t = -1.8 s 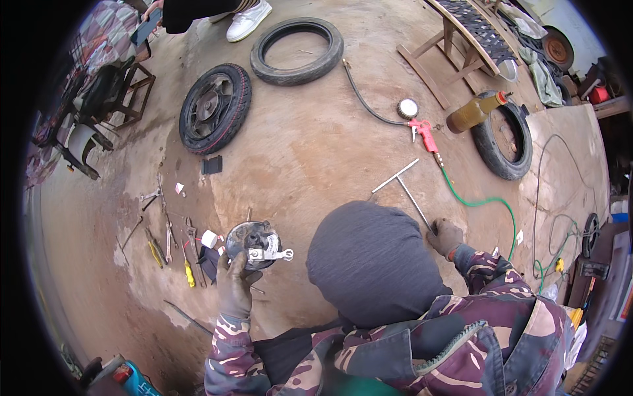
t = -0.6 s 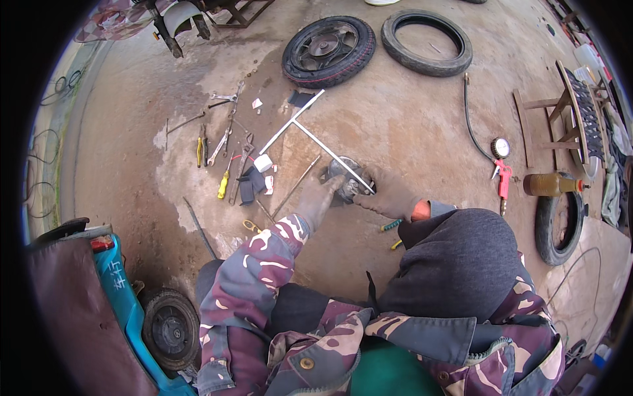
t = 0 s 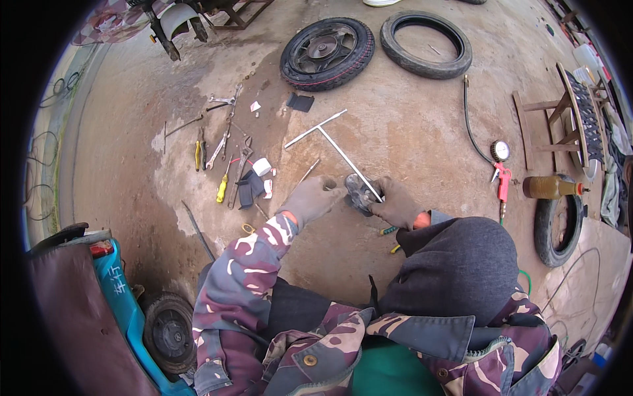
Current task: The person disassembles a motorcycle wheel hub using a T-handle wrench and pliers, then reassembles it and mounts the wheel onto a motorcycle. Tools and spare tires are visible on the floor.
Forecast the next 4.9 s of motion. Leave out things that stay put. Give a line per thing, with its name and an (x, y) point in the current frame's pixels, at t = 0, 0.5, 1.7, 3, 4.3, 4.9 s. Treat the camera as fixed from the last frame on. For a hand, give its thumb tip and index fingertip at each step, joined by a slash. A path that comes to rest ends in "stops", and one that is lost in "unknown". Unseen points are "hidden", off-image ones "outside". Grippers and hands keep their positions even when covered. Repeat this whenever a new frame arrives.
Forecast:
round metal drum brake plate with lever: (362, 193) (358, 204) (375, 184) (372, 185) (383, 169) (382, 167)
silver T-handle socket wrench: (345, 158) (337, 174) (289, 173) (306, 190) (310, 199) (307, 194)
left hand: (341, 192)/(331, 187) (308, 150)/(301, 151) (240, 157)/(249, 156) (249, 177)/(261, 176) (265, 216)/(271, 212) (273, 214)/(261, 189)
right hand: (373, 206)/(373, 195) (371, 217)/(365, 205) (381, 193)/(381, 178) (372, 193)/(380, 184) (378, 182)/(386, 169) (379, 178)/(384, 166)

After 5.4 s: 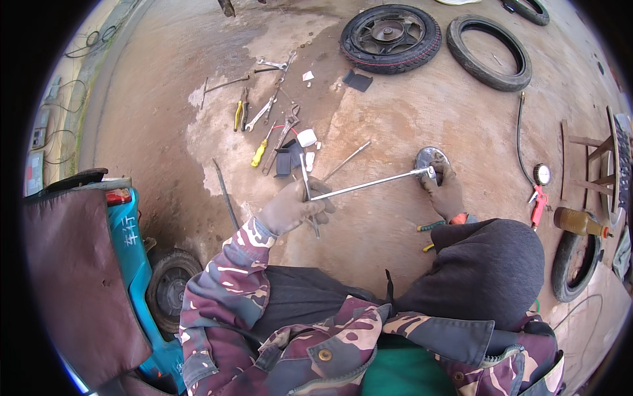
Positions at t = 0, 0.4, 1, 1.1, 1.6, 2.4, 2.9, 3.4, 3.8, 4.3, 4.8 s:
left hand: (324, 203)/(326, 190) (309, 192)/(310, 179) (304, 189)/(311, 193) (308, 194)/(312, 192) (315, 192)/(308, 166) (319, 208)/(318, 196) (339, 213)/(342, 208) (336, 202)/(338, 197) (325, 190)/(331, 191) (329, 189)/(341, 192) (341, 208)/(343, 206)

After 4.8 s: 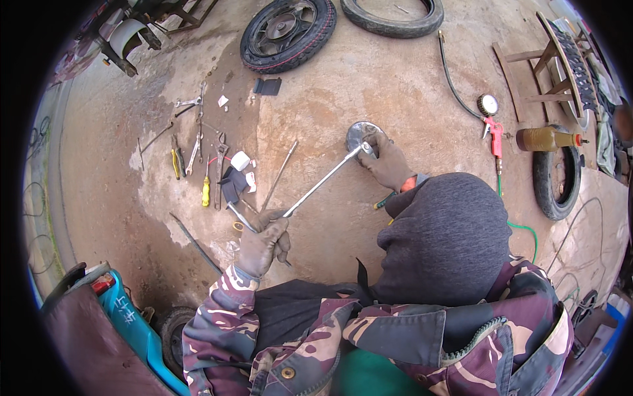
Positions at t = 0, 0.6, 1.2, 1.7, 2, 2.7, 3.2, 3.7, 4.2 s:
silver T-handle socket wrench: (307, 195) (305, 191) (305, 198) (297, 182) (301, 185) (303, 191) (301, 195) (303, 199) (305, 191)
left hand: (284, 221)/(288, 216) (281, 217)/(283, 214) (286, 227)/(287, 216) (272, 211)/(272, 205) (271, 209)/(274, 205) (274, 210)/(286, 212) (277, 213)/(287, 216) (286, 223)/(284, 221) (286, 215)/(288, 214)

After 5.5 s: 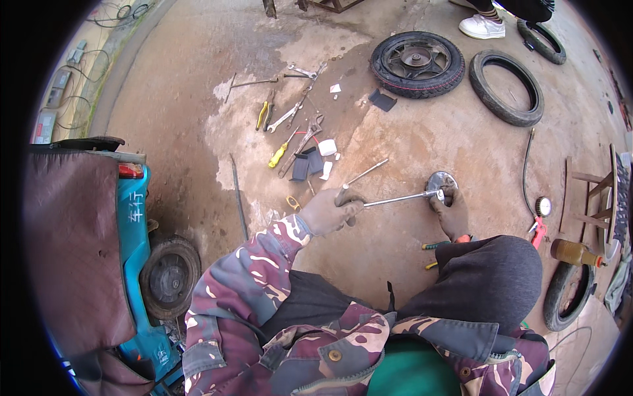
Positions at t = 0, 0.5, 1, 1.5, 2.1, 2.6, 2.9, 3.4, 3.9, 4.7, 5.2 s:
silver T-handle socket wrench: (390, 201) (390, 197) (390, 204) (380, 212) (377, 200) (383, 196) (383, 196) (376, 210) (379, 207) (381, 202) (382, 201)
left hand: (360, 206)/(363, 206) (368, 195)/(368, 196) (362, 215)/(364, 211) (350, 228)/(355, 216) (352, 210)/(355, 200) (353, 196)/(354, 197) (353, 195)/(355, 198) (352, 223)/(351, 217) (351, 224)/(354, 213) (354, 214)/(358, 208) (353, 207)/(355, 208)

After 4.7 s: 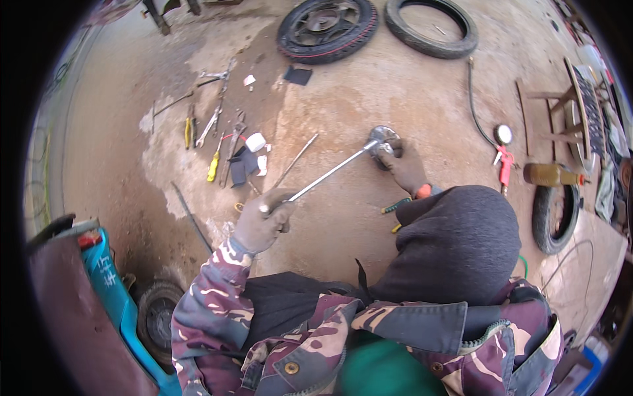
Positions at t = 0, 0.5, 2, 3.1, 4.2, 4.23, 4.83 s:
silver T-handle socket wrench: (316, 183) (318, 182) (299, 171) (298, 186) (296, 174) (294, 174) (281, 172)
pliers with green and yellow handles: (396, 212) (396, 212) (396, 212) (396, 212) (436, 185) (435, 185) (417, 185)
left hand: (292, 205)/(296, 197) (289, 198)/(294, 197) (273, 197)/(274, 191) (277, 198)/(277, 197) (274, 183)/(275, 181) (274, 183)/(276, 180) (265, 177)/(267, 177)
right hand: (381, 151)/(388, 147) (380, 155)/(388, 150) (378, 157)/(387, 146) (416, 194)/(417, 173) (447, 191)/(446, 178) (446, 189)/(445, 177) (410, 189)/(413, 179)

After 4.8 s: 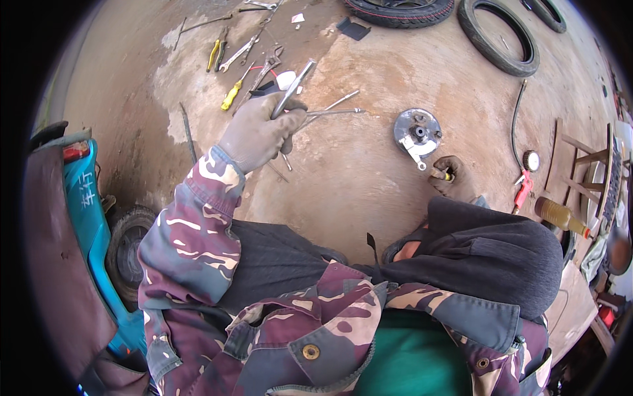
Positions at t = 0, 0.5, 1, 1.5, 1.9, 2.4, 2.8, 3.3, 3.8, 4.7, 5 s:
silver T-handle socket wrench: (320, 113) (315, 110) (323, 111) (366, 73) (379, 87) (363, 92) (371, 89) (377, 90) (364, 79) (344, 120) (348, 124)
pliers with green and yellow handles: (448, 175) (439, 149) (438, 152) (439, 161) (434, 160) (434, 157) (440, 164) (443, 167) (433, 172) stops
left hand: (302, 112)/(300, 114) (296, 112)/(295, 113) (303, 113)/(306, 113) (373, 102)/(374, 99) (390, 123)/(388, 111) (401, 129)/(396, 121) (406, 124)/(401, 112) (405, 124)/(401, 112) (383, 101)/(374, 101) (285, 93)/(290, 103) (285, 101)/(293, 111)
right hand: (433, 177)/(439, 169) (443, 175)/(441, 174) (446, 193)/(440, 187) (442, 192)/(438, 188) (435, 189)/(433, 188) (438, 191)/(431, 189) (439, 198)/(430, 193) (435, 193)/(435, 184) (416, 201)/(415, 185) (410, 198)/(405, 183) (412, 206)/(405, 185)

